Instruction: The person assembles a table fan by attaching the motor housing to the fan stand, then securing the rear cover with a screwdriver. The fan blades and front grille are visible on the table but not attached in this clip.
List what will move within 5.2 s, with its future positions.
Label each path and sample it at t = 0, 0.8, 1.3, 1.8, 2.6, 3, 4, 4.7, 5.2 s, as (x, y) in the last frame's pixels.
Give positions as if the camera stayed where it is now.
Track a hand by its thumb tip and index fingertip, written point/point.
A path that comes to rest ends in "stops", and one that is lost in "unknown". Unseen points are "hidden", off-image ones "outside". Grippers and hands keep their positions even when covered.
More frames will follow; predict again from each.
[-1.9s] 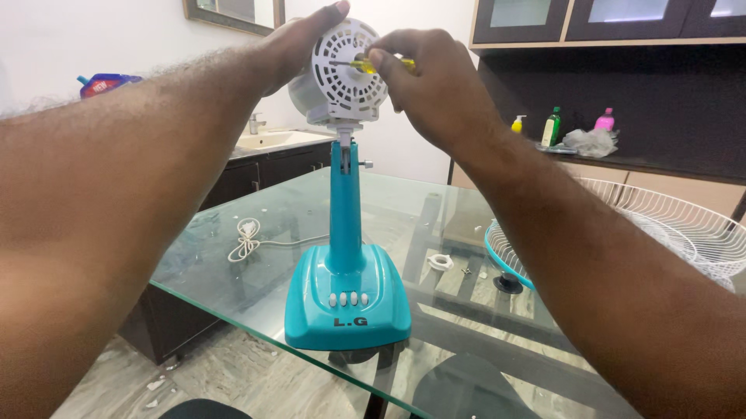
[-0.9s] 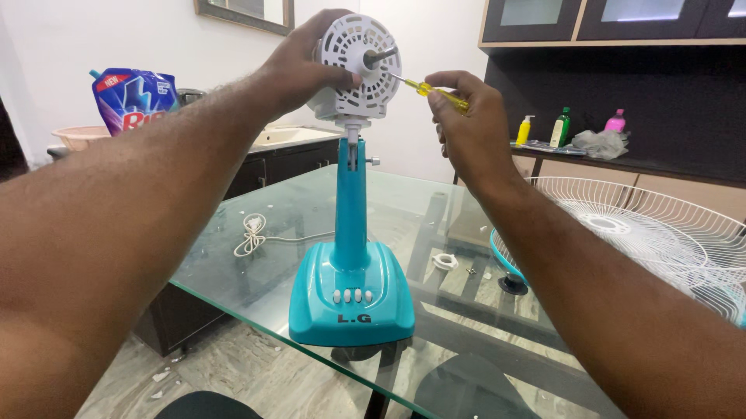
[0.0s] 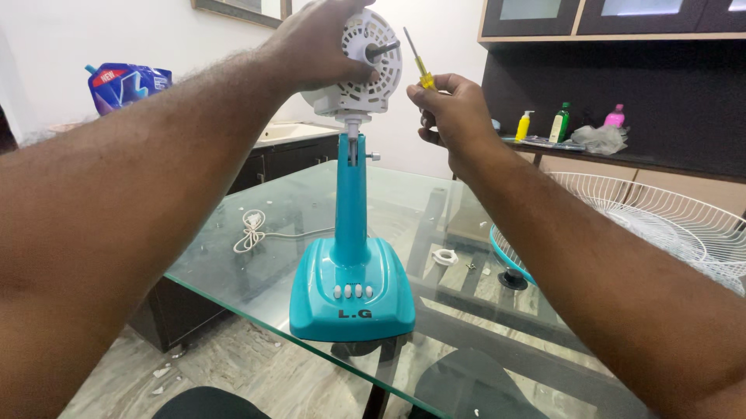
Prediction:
yellow-handled screwdriver: (427, 80) (401, 112) (406, 100) (410, 76) (395, 89) (394, 92) (424, 244) (433, 282) (437, 290)
left hand: (370, 78)/(362, 14) (352, 77)/(351, 20) (349, 95)/(281, 87) (347, 84)/(313, 98) (334, 77)/(310, 87) (333, 77)/(312, 89) (341, 82)/(334, 109) (341, 86)/(327, 109) (342, 87)/(321, 109)
right hand: (411, 90)/(416, 89) (395, 124)/(396, 125) (399, 112)/(400, 112) (377, 92)/(399, 60) (368, 107)/(397, 60) (369, 108)/(395, 67) (425, 248)/(429, 247) (433, 283)/(442, 283) (469, 263)/(469, 261)

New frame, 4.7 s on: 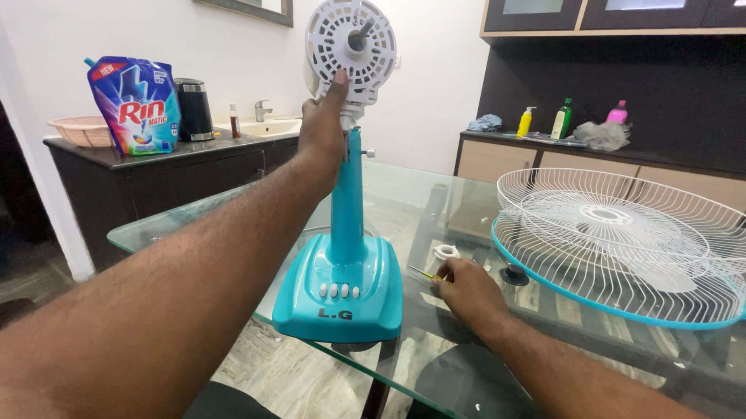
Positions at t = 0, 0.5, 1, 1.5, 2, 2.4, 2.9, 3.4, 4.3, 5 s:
small metal screw: hidden hidden hidden hidden hidden hidden (461, 256) (444, 223) (385, 111) (360, 62)
left hand: (340, 79)/(327, 103) (341, 80)/(320, 103) (344, 81)/(321, 103) (345, 82)/(323, 103) (347, 82)/(323, 102) (345, 81)/(318, 101) (336, 78)/(320, 102) (336, 78)/(308, 91) (339, 79)/(314, 92) (341, 76)/(319, 89)
right hand: (436, 279)/(445, 279) (472, 258)/(472, 257) (467, 262)/(469, 258) (468, 262)/(473, 262) (472, 264)/(476, 263) (470, 257)/(475, 257) (464, 258)/(463, 252) (405, 156)/(400, 133) (385, 113)/(387, 104) (365, 68)/(368, 63)

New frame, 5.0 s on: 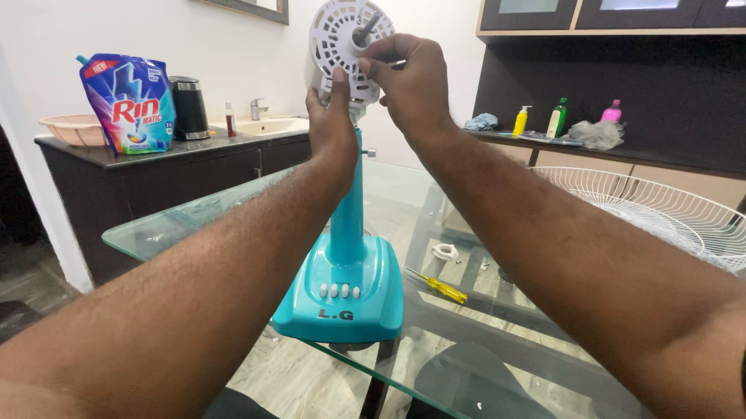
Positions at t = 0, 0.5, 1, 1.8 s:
small metal screw: (359, 57) (352, 58) (385, 76) (376, 85)
left hand: (339, 72)/(316, 85) (336, 71)/(313, 87) (336, 72)/(311, 102) (355, 84)/(341, 106)
right hand: (363, 64)/(366, 60) (355, 61)/(363, 59) (387, 70)/(389, 78) (379, 81)/(382, 88)

